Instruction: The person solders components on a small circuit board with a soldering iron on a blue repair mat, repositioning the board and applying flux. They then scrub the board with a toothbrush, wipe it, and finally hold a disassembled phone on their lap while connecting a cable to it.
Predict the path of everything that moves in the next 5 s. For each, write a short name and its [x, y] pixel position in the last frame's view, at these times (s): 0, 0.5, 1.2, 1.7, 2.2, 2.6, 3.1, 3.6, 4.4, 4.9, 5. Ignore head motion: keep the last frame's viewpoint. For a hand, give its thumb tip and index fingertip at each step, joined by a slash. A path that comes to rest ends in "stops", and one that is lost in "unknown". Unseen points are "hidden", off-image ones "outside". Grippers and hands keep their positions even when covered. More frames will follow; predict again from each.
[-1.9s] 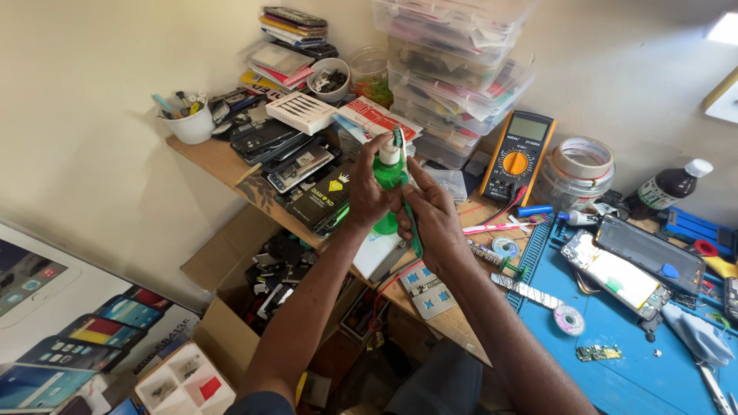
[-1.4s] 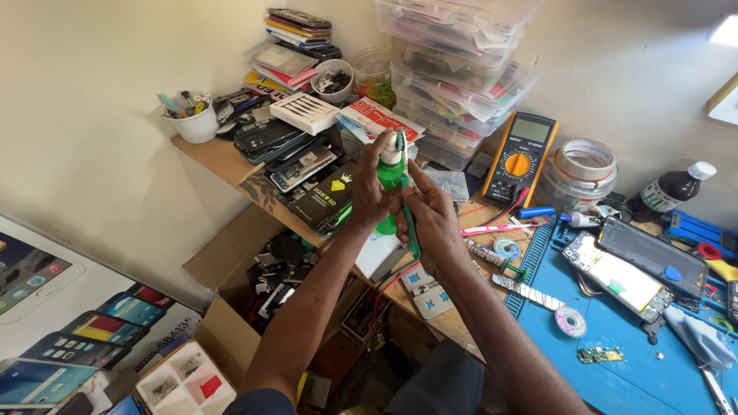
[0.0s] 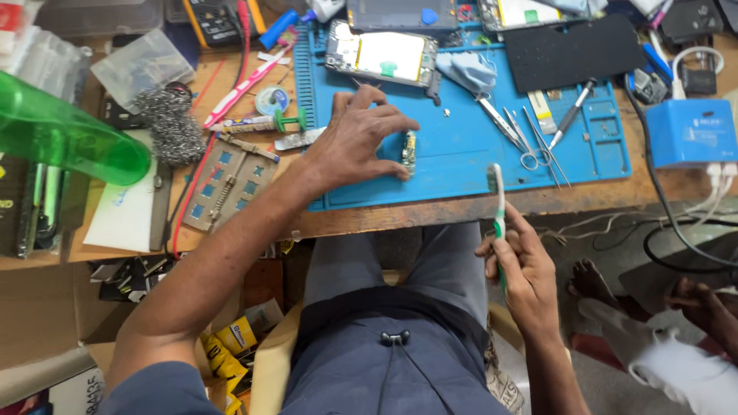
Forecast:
green and white toothbrush: [499, 225] [505, 179] [505, 198] [458, 184] [454, 181] [464, 183] [459, 188] [457, 187] [464, 195] [510, 197] [511, 197]
small green circuit board: [409, 151] [415, 160] [425, 168] [405, 162] [398, 161] [402, 162] [407, 163] [404, 161] [408, 163] [423, 165] [423, 165]
left hand: [404, 183]/[418, 129] [420, 180]/[425, 135] [403, 169]/[406, 164] [397, 183]/[402, 172] [399, 185]/[402, 174] [395, 185]/[401, 173] [397, 186]/[400, 175] [398, 187]/[401, 174] [398, 181]/[400, 167] [404, 163]/[398, 155] [402, 160]/[399, 155]
right hand: [497, 242]/[504, 202] [503, 198]/[506, 160] [507, 216]/[499, 179] [478, 209]/[450, 174] [473, 208]/[449, 175] [484, 210]/[455, 178] [473, 207]/[451, 175] [476, 205]/[457, 174] [482, 210]/[459, 174] [509, 218]/[512, 184] [509, 218]/[514, 183]

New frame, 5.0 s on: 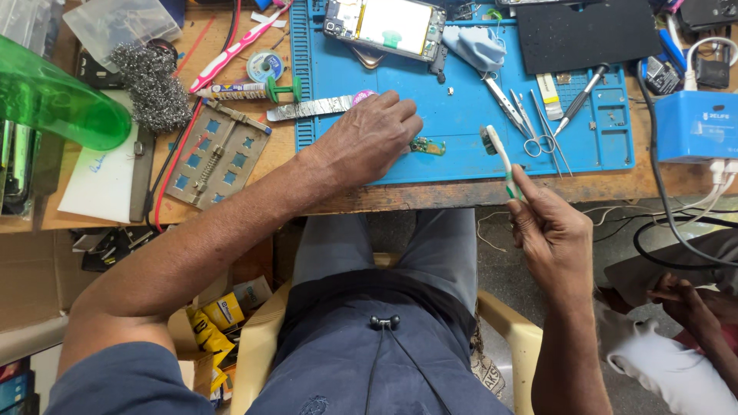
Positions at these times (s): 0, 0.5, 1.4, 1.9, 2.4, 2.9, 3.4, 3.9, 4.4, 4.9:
green and white toothbrush: [512, 184] [473, 181] [435, 182] [453, 178] [445, 174] [461, 177] [446, 169] [485, 187] [517, 190] [512, 185]
small green circuit board: [427, 146] [415, 149] [418, 147] [413, 146] [411, 146] [411, 146] [414, 147] [433, 155] [441, 139] [444, 151]
left hand: [404, 141]/[401, 135] [395, 157]/[404, 128] [399, 154]/[401, 123] [400, 153]/[400, 122] [398, 154]/[398, 123] [397, 154]/[399, 121] [391, 151]/[396, 123] [419, 149]/[415, 143] [420, 138]/[430, 134] [424, 152]/[428, 144]
right hand: [509, 205]/[517, 170] [475, 207]/[469, 171] [455, 208]/[439, 170] [458, 208]/[437, 168] [459, 211]/[439, 171] [466, 210]/[450, 171] [454, 199]/[433, 164] [493, 210]/[490, 172] [512, 211]/[522, 177] [505, 205]/[521, 169]

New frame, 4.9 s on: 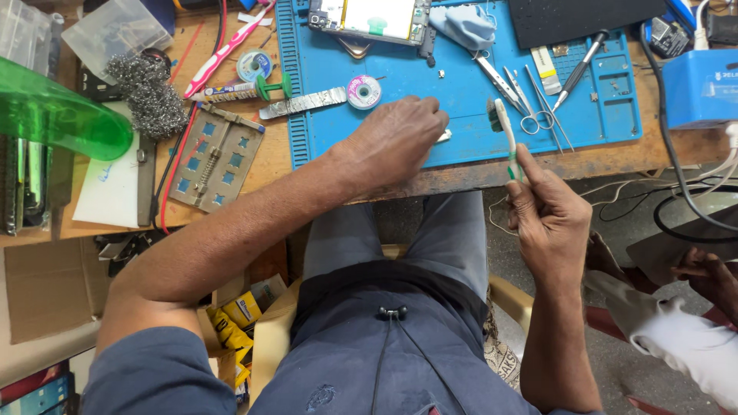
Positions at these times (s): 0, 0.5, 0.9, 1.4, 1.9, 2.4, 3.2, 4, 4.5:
green and white toothbrush: [513, 164] [463, 165] [427, 146] [443, 129] [436, 136] [439, 145] [403, 153] [402, 173] [407, 157]
small green circuit board: [443, 135] [392, 101] [379, 96] [382, 98] [376, 98] [378, 98] [352, 111] [358, 120] [369, 129]
left hand: [423, 138]/[427, 129] [392, 98]/[397, 87] [378, 101]/[384, 88] [378, 98]/[383, 86] [375, 97]/[380, 83] [374, 98]/[378, 84] [320, 93]/[352, 87] [328, 94]/[354, 103] [337, 102]/[377, 84]
right hand: [506, 185]/[520, 147] [462, 188]/[457, 151] [441, 176]/[420, 138] [444, 164]/[428, 126] [458, 164]/[436, 124] [450, 176]/[424, 139] [423, 178]/[405, 145] [426, 191]/[405, 156] [419, 196]/[397, 159]

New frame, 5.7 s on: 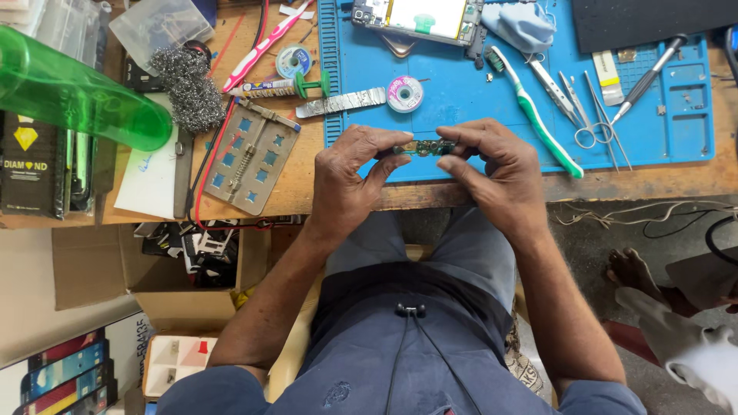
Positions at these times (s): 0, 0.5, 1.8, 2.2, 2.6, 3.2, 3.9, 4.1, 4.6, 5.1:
small green circuit board: [424, 148] [422, 148] [419, 146] [422, 149] [429, 152] [529, 262] [481, 147] [481, 147] [481, 147] [485, 141]
light blue wiping cloth: hidden hidden hidden hidden outside outside outside outside [389, 154] [388, 123]
left hand: [408, 162]/[409, 137] [406, 159]/[407, 134] [409, 159]/[408, 134] [410, 157]/[408, 145] [407, 157]/[407, 144] [389, 167]/[393, 160] [369, 118]/[403, 81] [371, 130]/[411, 94] [391, 140]/[401, 137] [399, 143]/[412, 123]
right hand: [441, 165]/[440, 134] [440, 164]/[442, 133] [440, 158]/[442, 127] [441, 153]/[439, 138] [446, 163]/[446, 135] [543, 263]/[614, 190] outside outside [511, 117]/[500, 98] [483, 134]/[490, 114]

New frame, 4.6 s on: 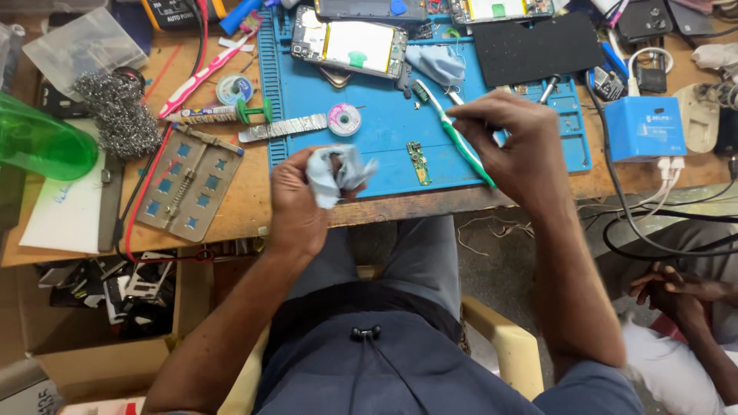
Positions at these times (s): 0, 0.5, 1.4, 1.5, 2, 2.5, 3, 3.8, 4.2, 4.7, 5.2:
small green circuit board: [419, 163] [423, 160] [400, 154] [393, 150] [377, 164] [400, 143] [426, 139] [426, 111] [455, 169] [468, 149] [428, 148]
light blue wiping cloth: [337, 172] [335, 144] [373, 187] [364, 160] [343, 130] [336, 134] [282, 94] stops
disassembled phone with exposed white battery: [349, 45] [349, 45] [349, 45] [349, 45] [349, 45] [349, 45] [364, 47] [402, 22] [412, 135] [398, 215] [406, 206]
dark phone back cover with blue pick: [371, 8] [371, 8] [371, 8] [371, 8] [371, 8] [371, 8] [371, 8] outside [376, 4] stops
left hand: [338, 159]/[347, 156] [345, 162]/[357, 144] [379, 168]/[381, 172] [363, 154]/[373, 153] [351, 134]/[349, 119] [337, 130]/[329, 113] [355, 73]/[367, 30] [393, 32]/[404, 11] [409, 174]/[426, 128] [397, 203]/[406, 180] [406, 197]/[408, 171]
right hand: [442, 136]/[431, 119] [421, 153]/[425, 136] [403, 150]/[411, 136] [405, 144]/[414, 129] [384, 161]/[386, 138] [407, 142]/[412, 113] [429, 134]/[429, 119] [467, 95]/[431, 96] [468, 141]/[453, 140] [474, 160]/[471, 147] [439, 157]/[440, 138]

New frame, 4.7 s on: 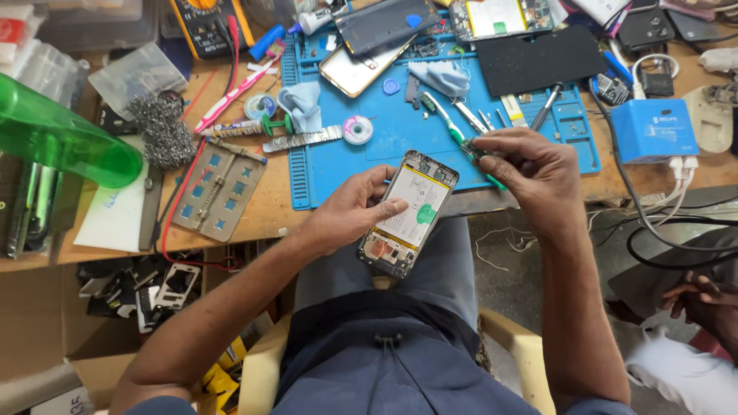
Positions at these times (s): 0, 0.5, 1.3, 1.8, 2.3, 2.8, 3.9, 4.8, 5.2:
small green circuit board: [474, 151] [436, 151] [424, 155] [434, 163] [432, 167] [429, 165] [436, 168] [406, 210] [430, 233]
disassembled phone with exposed white battery: [408, 214] [416, 205] [413, 204] [416, 206] [416, 209] [414, 210] [415, 210] [415, 249] [434, 269]
thin white charging cable: [513, 239] [513, 239] [513, 239] [513, 239] [513, 239] [513, 239] [513, 239] [594, 248] [615, 227]
left hand: [408, 204]/[416, 183] [416, 198]/[418, 175] [416, 197]/[417, 172] [417, 201]/[417, 176] [417, 204]/[418, 178] [417, 204]/[417, 178] [415, 204]/[419, 176] [401, 212]/[401, 211] [426, 233]/[425, 235]
right hand: [480, 160]/[476, 148] [447, 160]/[447, 141] [436, 157]/[436, 141] [448, 163]/[445, 152] [436, 168]/[434, 156] [431, 173]/[429, 151] [448, 161]/[438, 139] [597, 250]/[588, 255] [623, 209]/[636, 210]

